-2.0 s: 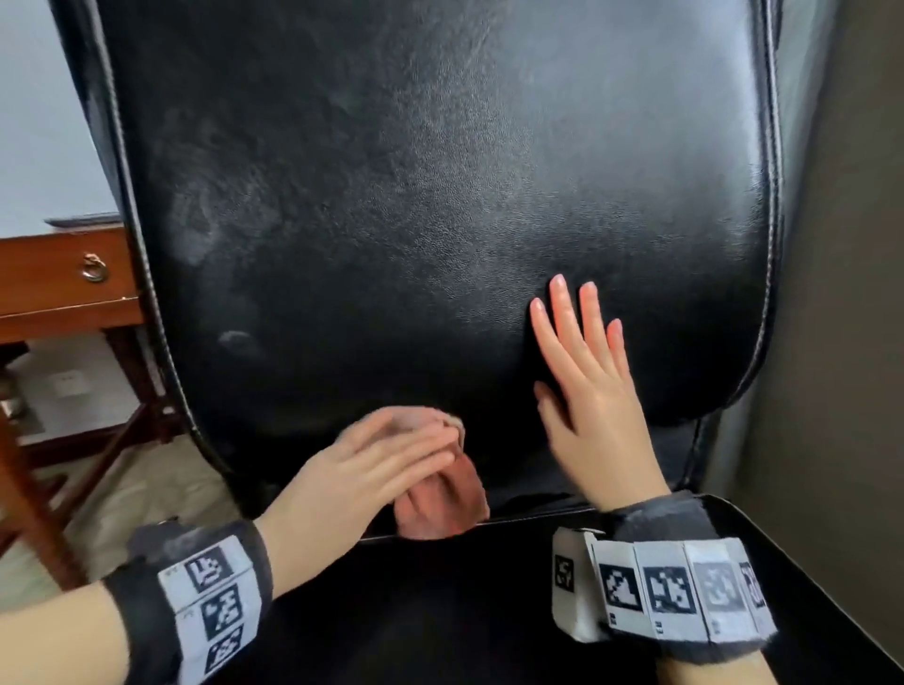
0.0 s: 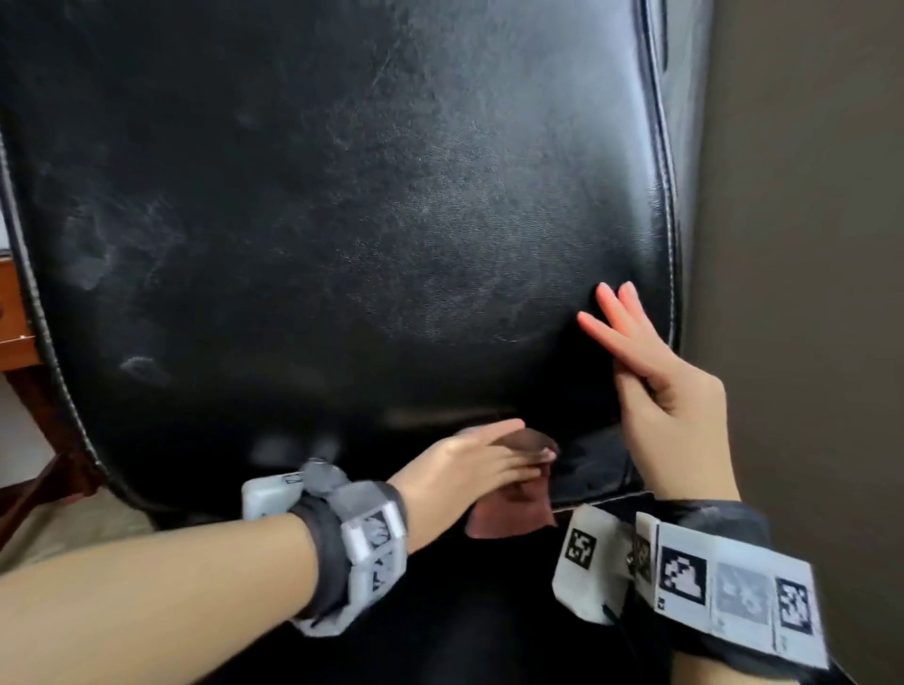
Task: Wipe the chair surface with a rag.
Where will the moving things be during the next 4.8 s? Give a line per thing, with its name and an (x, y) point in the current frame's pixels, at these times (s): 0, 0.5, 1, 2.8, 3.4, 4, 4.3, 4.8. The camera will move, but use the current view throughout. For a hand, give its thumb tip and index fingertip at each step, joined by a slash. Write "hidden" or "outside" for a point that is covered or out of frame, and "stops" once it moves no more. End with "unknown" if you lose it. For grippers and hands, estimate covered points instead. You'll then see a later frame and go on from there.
reddish-brown rag: (513, 491) (604, 487) hidden (197, 202) (217, 276) (229, 382) (235, 435) (340, 293)
left hand: (494, 489)/(544, 460) (544, 426)/(566, 404) unknown
right hand: (623, 373)/(585, 309) (611, 414)/(645, 302) (634, 413)/(637, 311) (174, 561)/(162, 495) (326, 293)/(269, 164) (414, 379)/(324, 277) (363, 350)/(312, 270) (301, 386)/(270, 285)

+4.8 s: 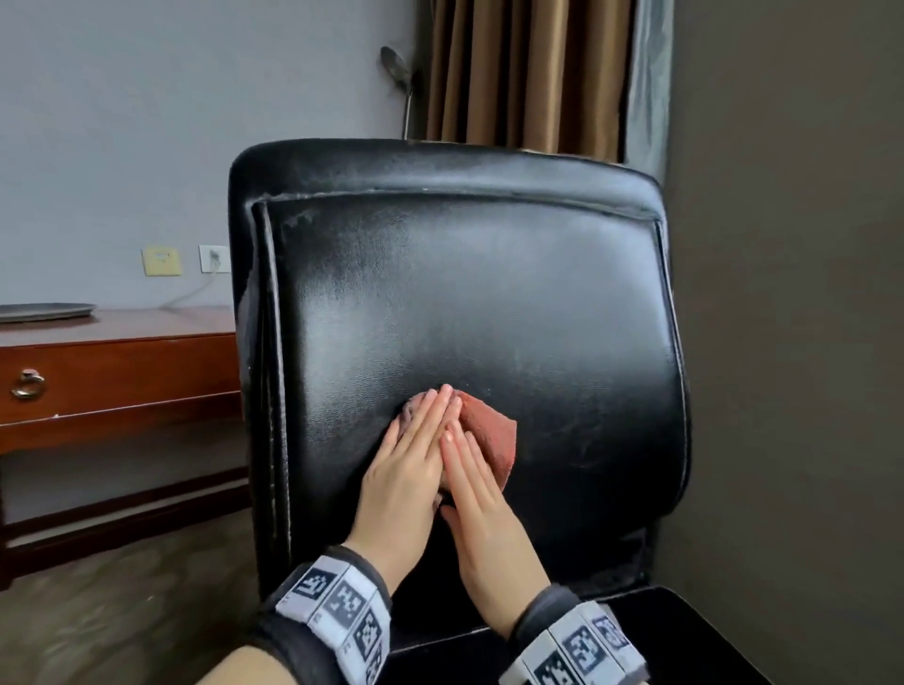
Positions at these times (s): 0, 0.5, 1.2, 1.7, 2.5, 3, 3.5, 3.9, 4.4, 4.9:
reddish-brown rag: (473, 431) (434, 426) (546, 395) (585, 422) (681, 360) (571, 470) (344, 622) (291, 612) (317, 618) (359, 598)
left hand: (435, 469)/(448, 400) (388, 517)/(418, 398) (391, 515)/(408, 378) (409, 494)/(416, 370) (411, 483)/(411, 368) (347, 503)/(350, 387) (348, 500)/(347, 386) (350, 495)/(346, 385) stops
right hand: (443, 499)/(443, 430) (405, 487)/(420, 403) (535, 424)/(525, 373) (551, 463)/(559, 402) (647, 418)/(634, 334) (571, 540)/(545, 454) (332, 610)/(350, 608) (315, 596)/(299, 588) (360, 603)/(348, 591) (391, 582)/(387, 563)

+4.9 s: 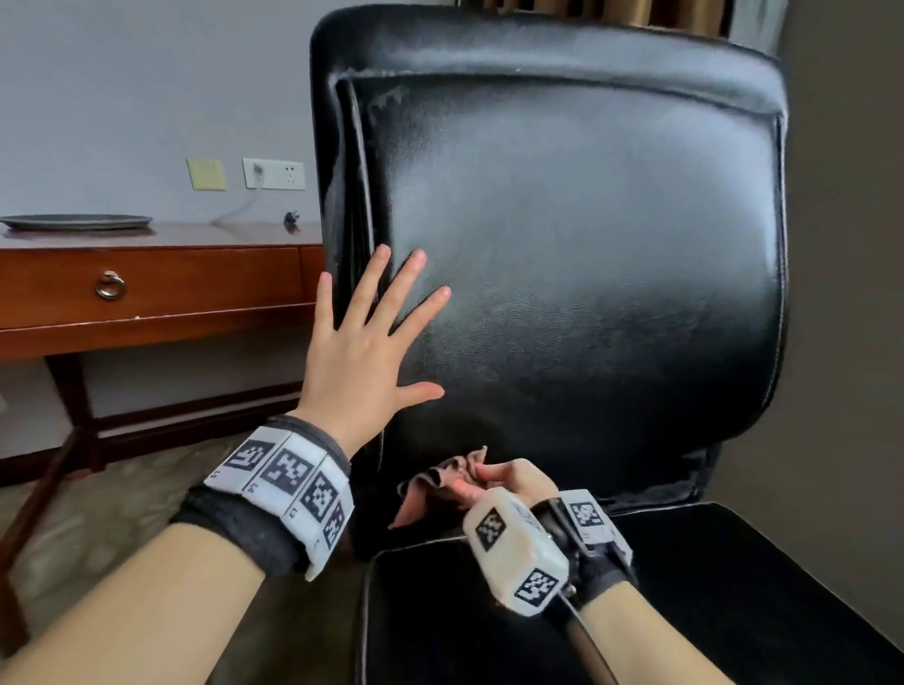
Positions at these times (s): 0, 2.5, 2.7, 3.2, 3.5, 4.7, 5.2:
reddish-brown rag: (441, 487) hidden (497, 471) (504, 116) (415, 47) (333, 182) (371, 25)
left hand: (439, 390)/(437, 287) (462, 475)/(528, 368) (461, 456)/(501, 345) (367, 131)/outside (326, 162)/outside (301, 192)/(312, 123) (289, 34)/outside

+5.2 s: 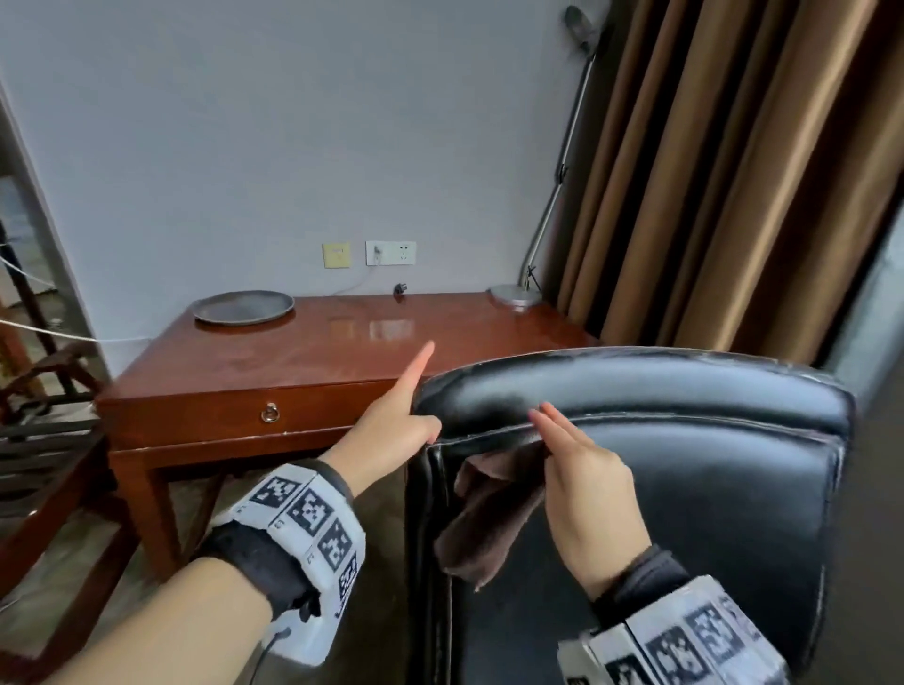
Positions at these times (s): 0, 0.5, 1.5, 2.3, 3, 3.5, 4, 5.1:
reddish-brown rag: (492, 506) (573, 366) (492, 376) (696, 359) (541, 385) (328, 620) hidden hidden
black leather swivel chair: (629, 572) (629, 572) (629, 572) (571, 558) (531, 559) outside hidden hidden
left hand: (430, 433)/(437, 346) (435, 434)/(450, 356) (411, 444)/(386, 371) (513, 404)/(510, 342) (466, 428)/(472, 342) outside/(269, 532) unknown
right hand: (561, 465)/(527, 421) (583, 344)/(578, 306) (526, 401)/(481, 353) (721, 380)/(695, 336) (560, 459)/(545, 362) outside/(320, 556) unknown

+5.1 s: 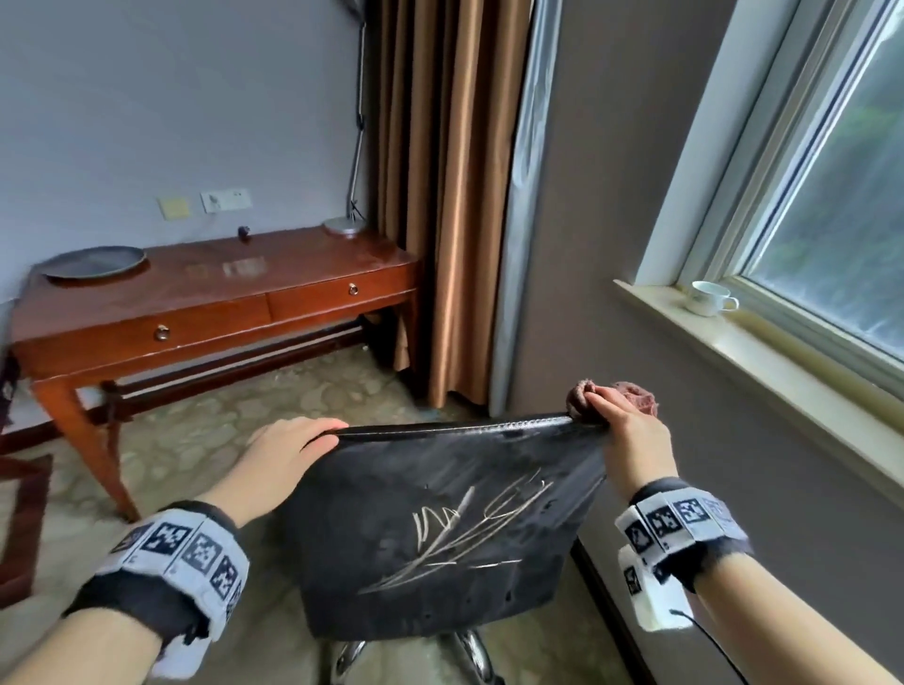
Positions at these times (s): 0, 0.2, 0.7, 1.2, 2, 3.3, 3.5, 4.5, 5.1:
reddish-brown rag: (610, 401) (526, 398) (545, 430) (459, 468) (425, 478) (400, 470) (381, 461) (396, 461) (353, 483)
black leather swivel chair: (441, 537) (456, 534) (464, 504) (466, 448) stops
left hand: (332, 432)/(346, 419) (355, 439)/(362, 429) (403, 461)/(415, 427) (376, 492)/(381, 462) (345, 520)/(354, 470) (393, 489)/(423, 463) (352, 481)/(388, 440) (375, 469)/(403, 453) (338, 500)/(354, 480)
right hand: (613, 435)/(582, 393) (530, 432)/(495, 397) (529, 447)/(511, 420) (436, 497)/(402, 477) (411, 499)/(381, 466) (464, 477)/(440, 456) (464, 479)/(458, 440) (468, 478)/(461, 446) (449, 487)/(446, 453)

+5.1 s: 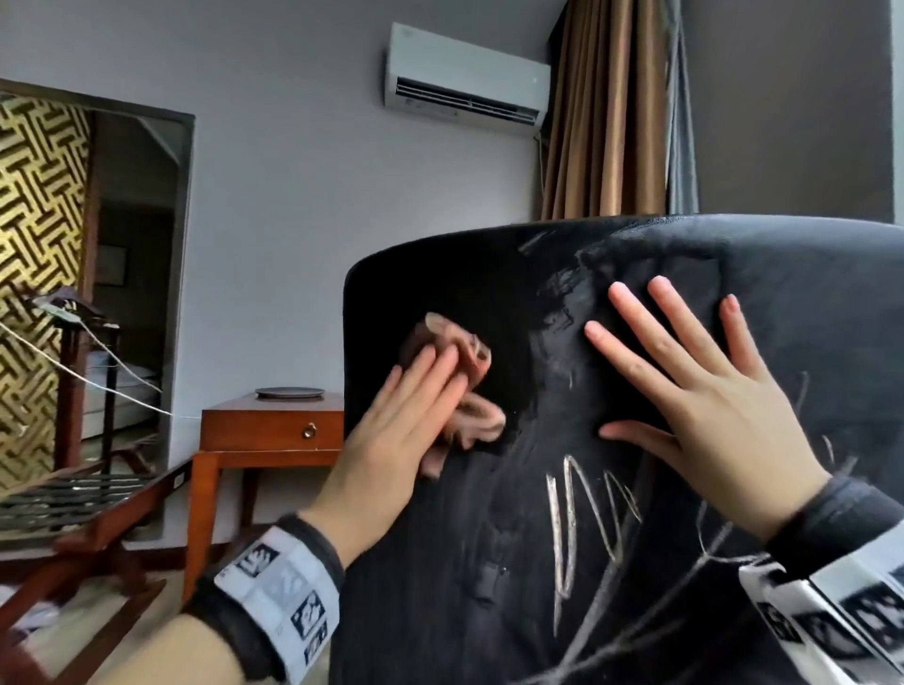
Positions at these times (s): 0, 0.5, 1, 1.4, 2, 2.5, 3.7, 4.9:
reddish-brown rag: (452, 390) (439, 453) (439, 548) (422, 436) (444, 574) (449, 673) outside outside
left hand: (424, 432)/(454, 369) (416, 485)/(448, 430) (403, 573)/(450, 523) (396, 479)/(425, 421) (407, 583)/(457, 546) outside/(470, 660) outside outside
right hand: (609, 421)/(600, 323) (646, 419)/(648, 322) (547, 538)/(536, 434) (546, 533)/(535, 435) (558, 537)/(545, 440) (567, 533)/(556, 444) (528, 676)/(504, 554) (517, 657)/(510, 571)

